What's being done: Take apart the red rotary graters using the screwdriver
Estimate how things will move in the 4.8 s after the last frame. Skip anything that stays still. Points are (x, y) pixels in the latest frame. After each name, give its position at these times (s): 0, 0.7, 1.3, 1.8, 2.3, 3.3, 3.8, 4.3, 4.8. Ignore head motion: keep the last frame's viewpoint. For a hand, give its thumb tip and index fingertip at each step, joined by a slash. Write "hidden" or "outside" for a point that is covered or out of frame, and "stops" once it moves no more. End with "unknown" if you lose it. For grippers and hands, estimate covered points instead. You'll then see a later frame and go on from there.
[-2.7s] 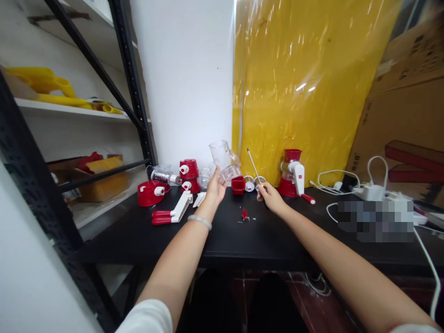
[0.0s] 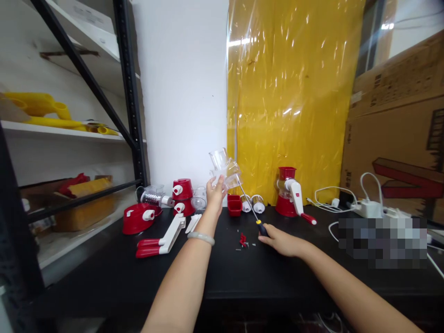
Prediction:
clear plastic grater housing: (224, 169) (238, 159) (234, 162) (235, 161) (236, 160) stops
left hand: (222, 175)/(216, 177) (236, 165)/(224, 161) (232, 166)/(221, 165) (234, 166)/(222, 164) stops
right hand: (259, 238)/(260, 237) (251, 237)/(258, 227) (255, 235)/(256, 228) (254, 234)/(251, 221) (253, 234)/(253, 218) (252, 231)/(251, 215) (251, 231)/(252, 213) (253, 228)/(252, 212) (251, 233)/(253, 212)

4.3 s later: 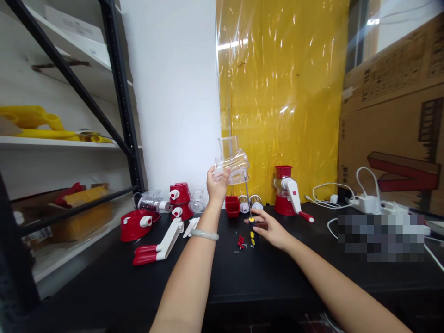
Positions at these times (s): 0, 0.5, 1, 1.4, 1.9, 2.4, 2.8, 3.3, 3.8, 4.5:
clear plastic grater housing: (231, 162) (232, 161) (234, 161) (234, 161) (233, 161) (233, 161) (232, 161) (232, 161) (231, 161) (218, 184)
black and yellow screwdriver: (250, 213) (252, 213) (252, 213) (252, 214) (252, 214) (253, 214) (253, 214) (253, 214) (255, 214) (275, 218)
left hand: (229, 169)/(217, 166) (229, 169)/(217, 166) (230, 169)/(218, 165) (231, 169)/(218, 165) (230, 169)/(218, 166) (230, 169)/(218, 166) (230, 168)/(218, 166) (229, 169)/(218, 166) (229, 169)/(218, 167) (215, 187)/(208, 188)
right hand: (250, 230)/(248, 213) (248, 234)/(250, 213) (250, 232)/(250, 211) (251, 231)/(250, 211) (251, 230)/(248, 218) (249, 230)/(250, 223) (250, 229)/(254, 222) (251, 224)/(253, 223) (251, 225)/(251, 226) (276, 221)/(277, 224)

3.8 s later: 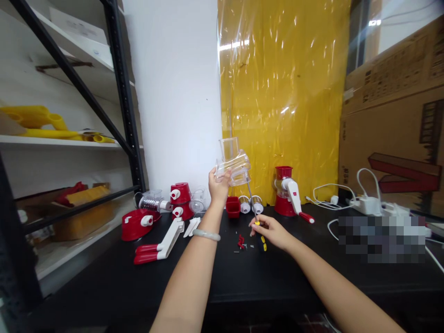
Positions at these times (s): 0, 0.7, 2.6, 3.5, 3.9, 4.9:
clear plastic grater housing: (232, 162) (219, 184) (232, 199) (191, 176) (177, 185) (178, 188)
black and yellow screwdriver: (255, 215) (276, 219) (280, 232) stops
clear round plastic base plate: hidden hidden (239, 212) (232, 224) (208, 225) (203, 238)
left hand: (230, 169)/(219, 167) (216, 188)/(209, 189) (231, 204)/(218, 202) (186, 183)/(184, 185) (172, 195)/(169, 196) (172, 194)/(170, 197)
right hand: (252, 225)/(252, 227) (277, 222)/(277, 225) (232, 222)/(240, 205) (229, 235)/(231, 213) (209, 237)/(207, 215) (207, 244)/(203, 229)

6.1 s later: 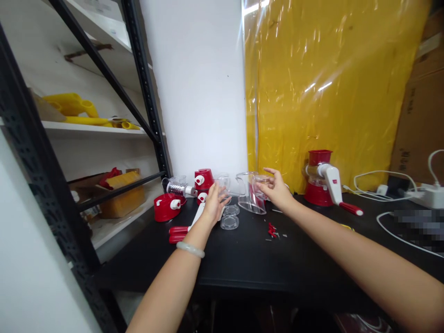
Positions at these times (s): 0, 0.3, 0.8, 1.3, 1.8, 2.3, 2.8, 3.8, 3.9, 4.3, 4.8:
clear plastic grater housing: (254, 191) (256, 193) (236, 179) (238, 171) (237, 181) stops
left hand: (218, 182)/(221, 181) (249, 212)/(248, 199) (243, 199)/(228, 189) (227, 192)/(218, 188) (221, 193)/(215, 188) (221, 195)/(215, 189) (222, 195)/(216, 189) (226, 194)/(221, 188) stops
right hand: (254, 183)/(263, 169) (259, 179)/(258, 160) (228, 167)/(237, 157) (235, 175)/(227, 158) (234, 185)/(227, 168) (232, 187)/(227, 171) (234, 186)/(229, 170) (259, 191)/(257, 189) (258, 193)/(256, 192) (261, 195)/(259, 193) (265, 195)/(265, 193)

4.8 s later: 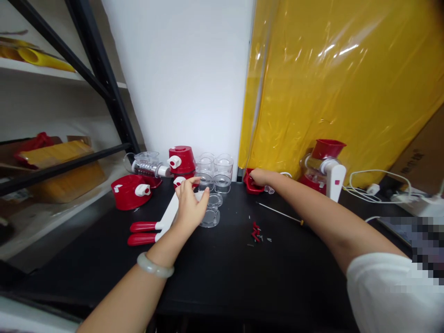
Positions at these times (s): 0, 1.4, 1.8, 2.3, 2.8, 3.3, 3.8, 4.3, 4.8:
black and yellow screwdriver: (298, 221) (298, 221) (298, 221) (298, 221) (298, 221) (310, 216) (316, 218) (323, 219) (323, 219)
red rotary grater with white crank: (322, 176) (322, 175) (358, 156) (286, 200) (272, 206) (295, 214) (291, 209) stops
red food pusher: (328, 149) (331, 144) (373, 102) (288, 135) (279, 147) (309, 169) (307, 169) (311, 172) (308, 167)
left hand: (206, 190)/(200, 181) (207, 189)/(201, 181) (228, 195)/(223, 182) (316, 187)/(266, 147) (273, 186)/(255, 151) (288, 199)/(282, 175) (289, 196)/(285, 173) (272, 208)/(257, 180) (267, 209)/(260, 191)
right hand: (253, 186)/(252, 183) (322, 142)/(332, 136) (352, 102)/(369, 96) (260, 137)/(283, 116) (311, 186)/(310, 174) (318, 224)/(319, 221) unknown

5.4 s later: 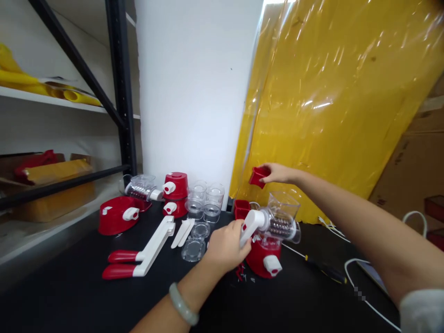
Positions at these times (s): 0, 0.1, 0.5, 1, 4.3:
red food pusher: (259, 176) (257, 177) (247, 191) (246, 195) (248, 207)
left hand: (247, 240)/(245, 226) (246, 240)/(244, 226) (246, 239)/(245, 223) (246, 239)/(245, 222) (248, 238)/(248, 214)
right hand: (261, 182)/(257, 170) (259, 185)/(253, 174) (252, 201)/(242, 189) (246, 205)/(240, 193) unknown

